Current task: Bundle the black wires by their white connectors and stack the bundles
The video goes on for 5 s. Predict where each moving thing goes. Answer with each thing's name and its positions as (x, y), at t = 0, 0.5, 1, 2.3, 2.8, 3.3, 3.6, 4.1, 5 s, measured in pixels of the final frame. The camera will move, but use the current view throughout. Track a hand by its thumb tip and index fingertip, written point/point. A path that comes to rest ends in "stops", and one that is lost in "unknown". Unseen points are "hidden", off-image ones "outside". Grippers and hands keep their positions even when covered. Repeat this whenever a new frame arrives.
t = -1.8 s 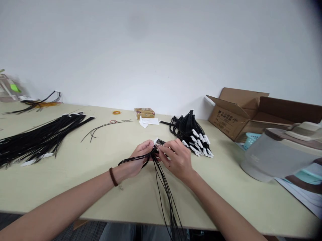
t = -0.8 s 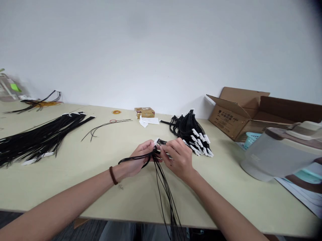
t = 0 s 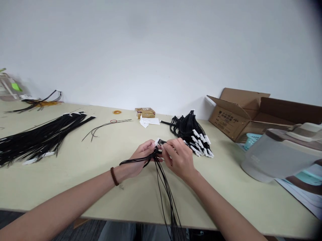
black wire bundle with white connectors: (155, 153) (154, 154) (155, 154) (152, 148) (153, 151) (153, 152) (152, 149) stops
left hand: (158, 144)/(157, 151) (157, 144)/(157, 150) (157, 144)/(156, 152) (152, 142)/(154, 143) (153, 144)/(154, 144) (153, 143)/(154, 144) (151, 140)/(152, 141) (151, 140)/(152, 142) (152, 141)/(157, 143)
right hand: (164, 147)/(164, 151) (163, 148)/(164, 154) (162, 149)/(163, 154) (181, 135)/(178, 131) (160, 151)/(158, 152) (160, 151)/(156, 151) (162, 148)/(157, 148) (199, 126)/(196, 122) (165, 147)/(162, 147)

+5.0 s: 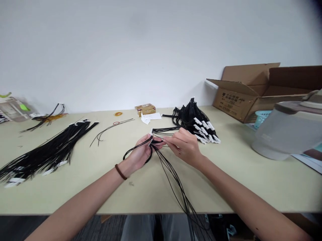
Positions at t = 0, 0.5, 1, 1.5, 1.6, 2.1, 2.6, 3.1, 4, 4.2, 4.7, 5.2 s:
black wire bundle with white connectors: (153, 144) (152, 143) (152, 143) (153, 144) (153, 144) (154, 145) (156, 149) (157, 149) (153, 144) stops
left hand: (154, 137)/(158, 138) (152, 136)/(155, 137) (153, 135)/(156, 139) (154, 135)/(160, 141) (154, 135)/(159, 141) (155, 135)/(159, 141) (158, 137)/(159, 144) (158, 139)/(160, 146) (156, 136)/(157, 141) (156, 137)/(155, 140) stops
right hand: (167, 140)/(164, 141) (169, 139)/(168, 142) (169, 139)/(165, 139) (167, 140)/(167, 144) (168, 140)/(168, 144) (167, 140)/(168, 144) (165, 142)/(167, 146) (165, 142)/(167, 148) (169, 134)/(171, 136) (170, 134)/(171, 134) (166, 139)/(162, 137) (166, 140)/(162, 138)

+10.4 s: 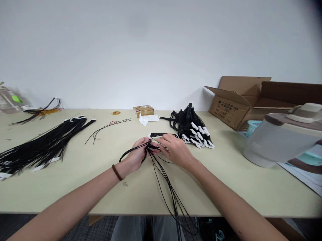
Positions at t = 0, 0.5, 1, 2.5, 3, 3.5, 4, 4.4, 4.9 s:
left hand: (152, 138)/(153, 142) (152, 138)/(153, 142) (154, 139)/(154, 143) (153, 139)/(154, 143) (153, 140)/(155, 143) (151, 140)/(152, 140) (146, 136)/(147, 137) (148, 136)/(148, 136) (150, 137)/(151, 139)

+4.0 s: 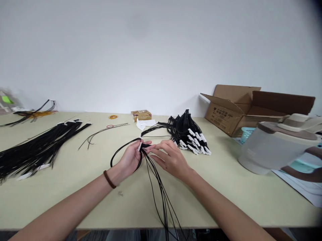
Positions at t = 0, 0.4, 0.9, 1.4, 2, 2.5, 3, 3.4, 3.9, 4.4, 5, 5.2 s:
black wire bundle with white connectors: (142, 147) (143, 148) (145, 149) (145, 150) (147, 157) (146, 154) (144, 151) stops
right hand: (154, 156)/(150, 152) (158, 152)/(153, 152) (160, 149)/(156, 149) (157, 153)/(154, 153) (152, 162)/(150, 162) (158, 148)/(152, 149) (183, 131)/(180, 127) (161, 148)/(161, 150) (160, 149)/(161, 154) stops

